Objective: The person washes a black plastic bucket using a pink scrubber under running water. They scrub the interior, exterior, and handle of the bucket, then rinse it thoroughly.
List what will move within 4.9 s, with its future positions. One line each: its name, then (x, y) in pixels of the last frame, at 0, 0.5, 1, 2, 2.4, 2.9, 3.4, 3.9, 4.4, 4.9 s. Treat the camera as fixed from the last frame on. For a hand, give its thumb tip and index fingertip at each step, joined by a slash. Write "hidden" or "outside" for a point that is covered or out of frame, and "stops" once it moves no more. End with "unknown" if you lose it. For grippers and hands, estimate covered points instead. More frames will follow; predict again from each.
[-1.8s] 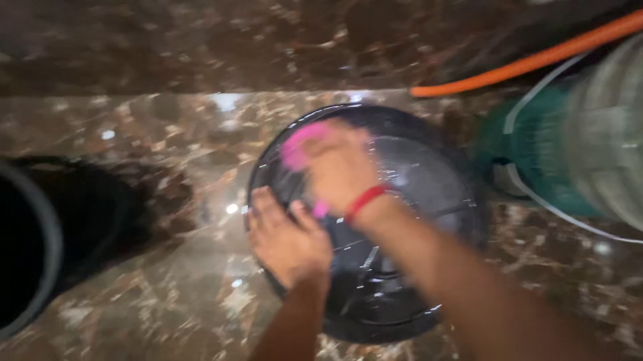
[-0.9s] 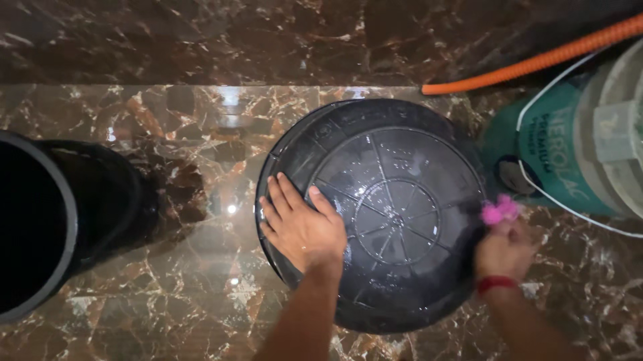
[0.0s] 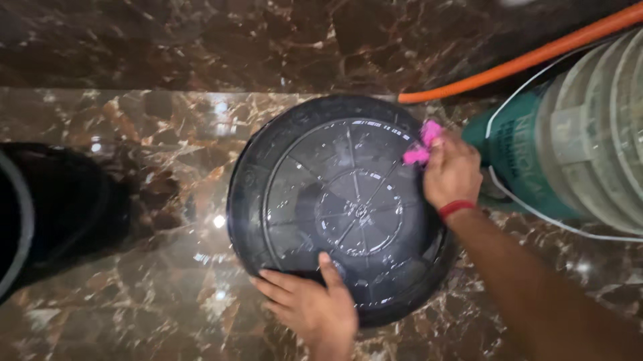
pink scrubber: (426, 142) (349, 113) (334, 118) (360, 124) (369, 131) (307, 129) (472, 276) (445, 215) (390, 134) (403, 125)
wide black plastic basin: (344, 211) (345, 196) (345, 196) (345, 196) (345, 196) (345, 196) (354, 216) (334, 209) (342, 228) (342, 228)
left hand: (319, 252)/(255, 256) (317, 181)/(291, 132) (313, 186)/(286, 139) (312, 188)/(283, 140) (309, 192)/(282, 144) (319, 193)/(291, 144) (325, 193)/(299, 147) (286, 186)/(249, 149) (329, 192)/(293, 146) (338, 176)/(300, 126)
right hand: (436, 141)/(434, 131) (359, 127)/(359, 120) (343, 130)/(344, 117) (365, 131)/(364, 133) (340, 169)/(353, 136) (309, 147)/(306, 130) (472, 262)/(466, 258) (451, 217)/(451, 211) (385, 141)/(378, 128) (380, 137)/(389, 119)

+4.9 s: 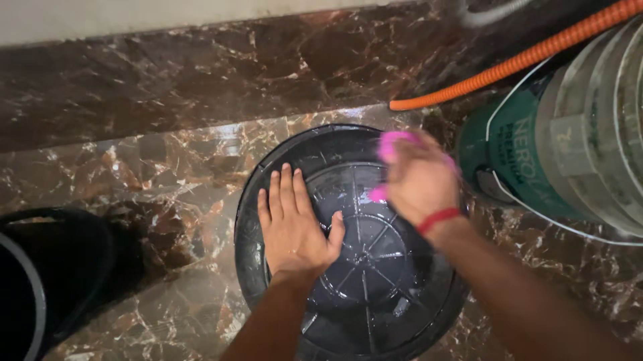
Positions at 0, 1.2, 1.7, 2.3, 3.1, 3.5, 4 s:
pink scrubber: (395, 153) (459, 277) (466, 255) (427, 193) (449, 243) (448, 236) (452, 217)
wide black plastic basin: (352, 243) (347, 248) (352, 244) (342, 254) (347, 251) (344, 236) (344, 227)
left hand: (337, 214)/(291, 171) (334, 213)/(291, 169) (322, 215)/(290, 177) (305, 254)/(255, 219) (324, 247)/(265, 218) (326, 231)/(268, 200) (297, 253)/(242, 212)
right hand: (373, 170)/(380, 148) (460, 274)/(475, 256) (457, 264)/(475, 244) (421, 197)/(426, 176) (429, 253)/(458, 228) (432, 242)/(459, 221) (445, 228)/(469, 207)

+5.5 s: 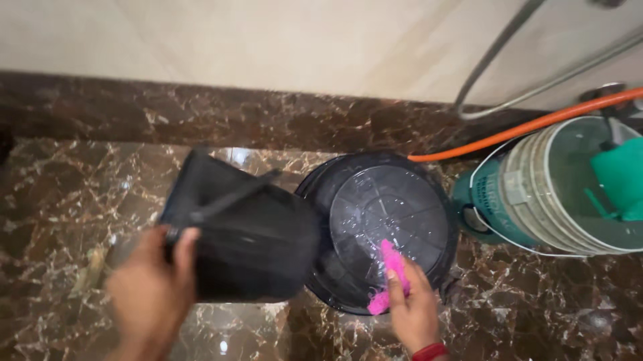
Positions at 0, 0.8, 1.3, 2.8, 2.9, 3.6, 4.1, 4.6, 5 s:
pink scrubber: (392, 274) outside outside (382, 107) (355, 117) (393, 140) (396, 140) (456, 156) (431, 143)
black plastic bucket with handle: (239, 233) (443, 160) (446, 159) (498, 167) (483, 167) (443, 153) (451, 145) (450, 148) (463, 155)
left hand: (190, 231)/(170, 230) (378, 150)/(350, 151) (384, 139)/(353, 142) (373, 155)/(363, 169) (374, 159)/(361, 170) (354, 136)/(341, 153) (358, 146)/(348, 163) (358, 152)/(348, 164) (362, 155)/(352, 167)
right hand: (392, 274)/(397, 257) outside outside (393, 83)/(375, 80) (358, 96)/(342, 94) (386, 159)/(383, 125) (397, 153)/(391, 119) (443, 154)/(441, 128) (417, 149)/(406, 122)

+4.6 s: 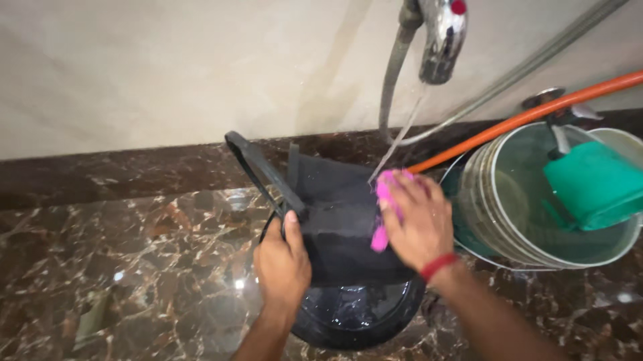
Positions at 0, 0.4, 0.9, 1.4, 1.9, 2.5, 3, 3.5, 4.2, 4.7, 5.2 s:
pink scrubber: (390, 201) (361, 192) (338, 191) (337, 176) (354, 180) (345, 192) (344, 208) (345, 178) (321, 167) (302, 173) (318, 169)
black plastic bucket with handle: (352, 221) (360, 223) (368, 226) (378, 228) (371, 212) (368, 213) (359, 210) (361, 212) (346, 211) stops
left hand: (289, 213)/(289, 219) (292, 215)/(292, 222) (298, 222)/(300, 233) (307, 214)/(308, 221) (304, 175)/(303, 191) (313, 152)/(312, 164) (308, 150)/(319, 155) (297, 185)/(298, 186) (279, 157)/(289, 169) (280, 151)/(293, 163) (282, 149)/(292, 162)
right hand: (376, 200)/(372, 174) (347, 201)/(335, 174) (346, 211)/(333, 178) (337, 194)/(334, 169) (352, 202)/(353, 170) (341, 204)/(348, 176) (338, 224)/(351, 192) (333, 191)/(344, 164) (317, 168)/(322, 157) (295, 182)/(296, 161) (317, 174)/(322, 158)

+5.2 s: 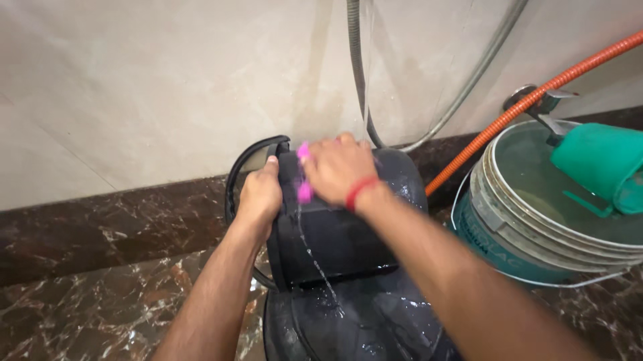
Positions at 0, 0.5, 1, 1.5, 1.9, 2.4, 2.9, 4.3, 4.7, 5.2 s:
pink scrubber: (307, 168) (348, 160) (372, 152) (314, 165) (385, 165) (318, 164) (325, 160) (400, 155) (393, 167) (415, 157)
black plastic bucket with handle: (346, 217) (347, 212) (346, 208) (340, 205) (337, 203) (349, 185) (358, 195) (348, 195) stops
left hand: (271, 154)/(284, 175) (270, 149)/(277, 171) (268, 143)/(271, 165) (265, 140)/(269, 161) (264, 134)/(268, 150) (291, 224)/(303, 224) (280, 139)/(294, 164) (277, 134)/(284, 159) (277, 136)/(284, 159) (275, 135)/(279, 157)
right hand: (305, 170)/(310, 161) (345, 155)/(351, 148) (372, 151)/(374, 141) (299, 197)/(303, 166) (357, 184)/(366, 151) (300, 197)/(303, 159) (315, 175)/(316, 146) (376, 161)/(383, 135) (367, 180)/(367, 150) (391, 169)/(393, 141)

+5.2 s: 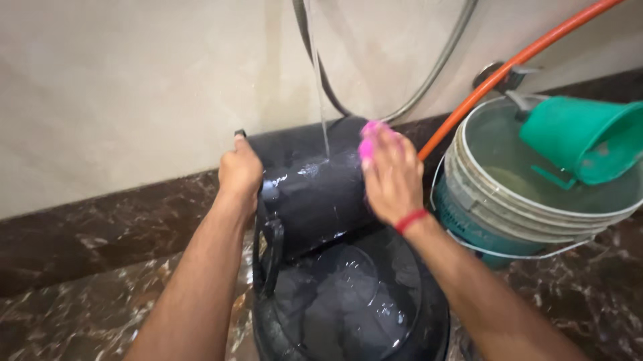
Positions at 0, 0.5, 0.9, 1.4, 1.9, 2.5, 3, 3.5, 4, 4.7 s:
pink scrubber: (372, 143) (332, 140) (305, 182) (311, 168) (299, 170) (290, 147) (285, 146) (324, 134) (357, 122) (283, 166)
black plastic bucket with handle: (316, 189) (314, 189) (318, 187) (319, 182) (334, 185) (335, 183) (337, 185) (330, 192) (331, 184) (328, 178)
left hand: (236, 134)/(245, 156) (233, 135)/(243, 157) (233, 133)/(247, 159) (290, 212)/(269, 217) (274, 140)/(264, 164) (272, 133)/(263, 156) (269, 134)/(259, 156) (266, 136)/(257, 159) (267, 134)/(258, 159) (263, 126)/(255, 155)
right hand: (349, 158)/(349, 129) (314, 161)/(311, 133) (292, 212)/(282, 172) (298, 204)/(295, 163) (293, 204)/(285, 169) (276, 181)/(276, 148) (283, 141)/(289, 134) (319, 125)/(333, 127) (353, 116)/(359, 124) (274, 199)/(271, 158)

